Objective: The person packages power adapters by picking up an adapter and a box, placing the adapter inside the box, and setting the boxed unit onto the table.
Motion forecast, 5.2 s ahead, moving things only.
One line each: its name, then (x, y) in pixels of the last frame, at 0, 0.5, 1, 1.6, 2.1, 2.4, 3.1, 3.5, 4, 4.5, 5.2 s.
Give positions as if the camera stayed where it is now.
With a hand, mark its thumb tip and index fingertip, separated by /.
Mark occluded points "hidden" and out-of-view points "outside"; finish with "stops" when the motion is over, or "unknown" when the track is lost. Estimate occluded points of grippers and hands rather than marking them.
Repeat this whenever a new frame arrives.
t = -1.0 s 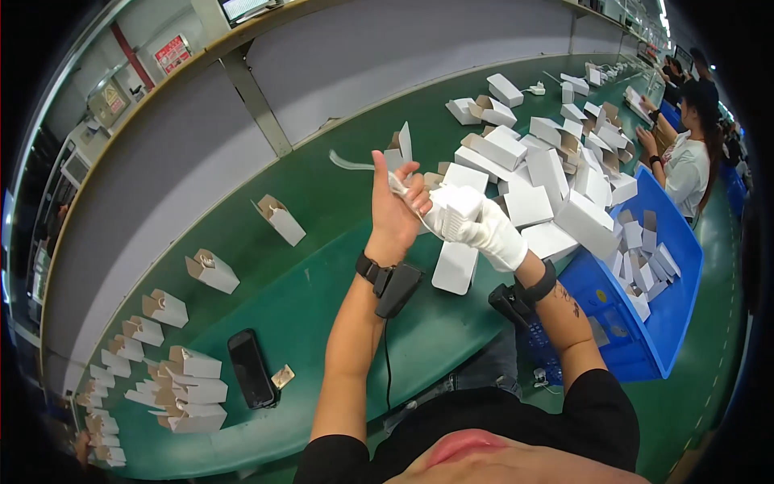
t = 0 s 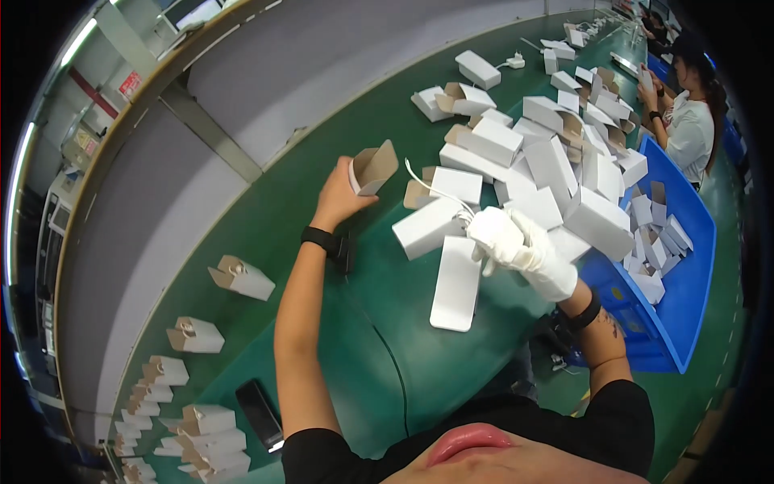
white power adapter with cable: (489, 230) (408, 239) (404, 249) (299, 212) (274, 224) (274, 224) (274, 224) (274, 224) (274, 224) (274, 224) hidden
small white cardboard box: (373, 169) (388, 248) (396, 254) (308, 213) (284, 225) stops
small white cardboard box: (468, 99) (468, 99) (468, 99) (443, 115) hidden hidden hidden hidden hidden hidden hidden
small white cardboard box: (432, 103) (432, 103) (432, 103) (432, 103) (432, 103) (432, 103) (432, 103) (377, 124) (386, 98) (568, 100) hidden
white cardboard box: (599, 223) (599, 223) (599, 223) (599, 223) (599, 223) (599, 223) (599, 223) (599, 223) (599, 223) (599, 223) (582, 213)
left hand: (377, 199)/(362, 161) (401, 275)/(392, 227) (425, 280)/(401, 229) (319, 205)/(291, 194) (301, 197)/(257, 204) (449, 285)/(433, 259) (423, 242)/(412, 260) (430, 235)/(418, 254) (430, 233)/(419, 253) (425, 230)/(415, 250) (419, 232)/(409, 247)
right hand: (493, 251)/(479, 224) (426, 252)/(415, 237) (428, 264)/(419, 255) (435, 116)/(435, 106) (475, 49)/(487, 45) (660, 117)/(667, 116) (417, 108)/(433, 97) (393, 134)/(403, 117) (420, 109)/(423, 77) (583, 110)/(599, 89) (599, 233)/(619, 202)

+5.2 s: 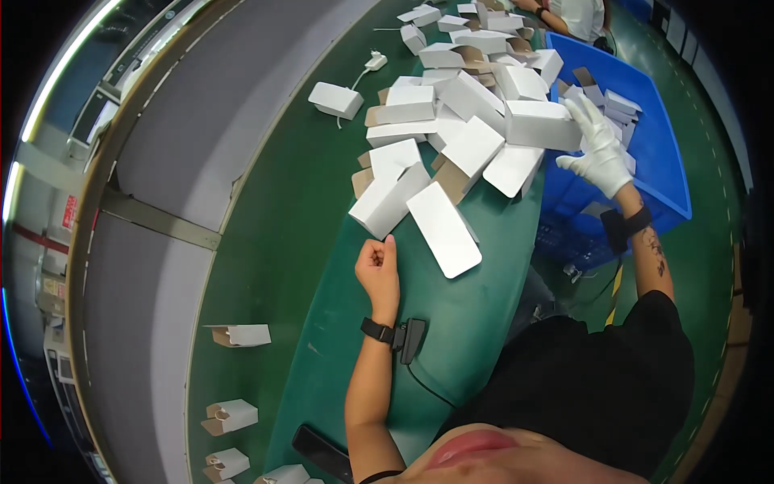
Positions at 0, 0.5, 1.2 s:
white cardboard box: (541, 125) (513, 105) (522, 114)
left hand: (388, 236)/(387, 257) (390, 236)/(373, 232) (380, 228)/(348, 203)
right hand: (568, 136)/(570, 94) (539, 115)/(526, 86) (457, 294)/(436, 247)

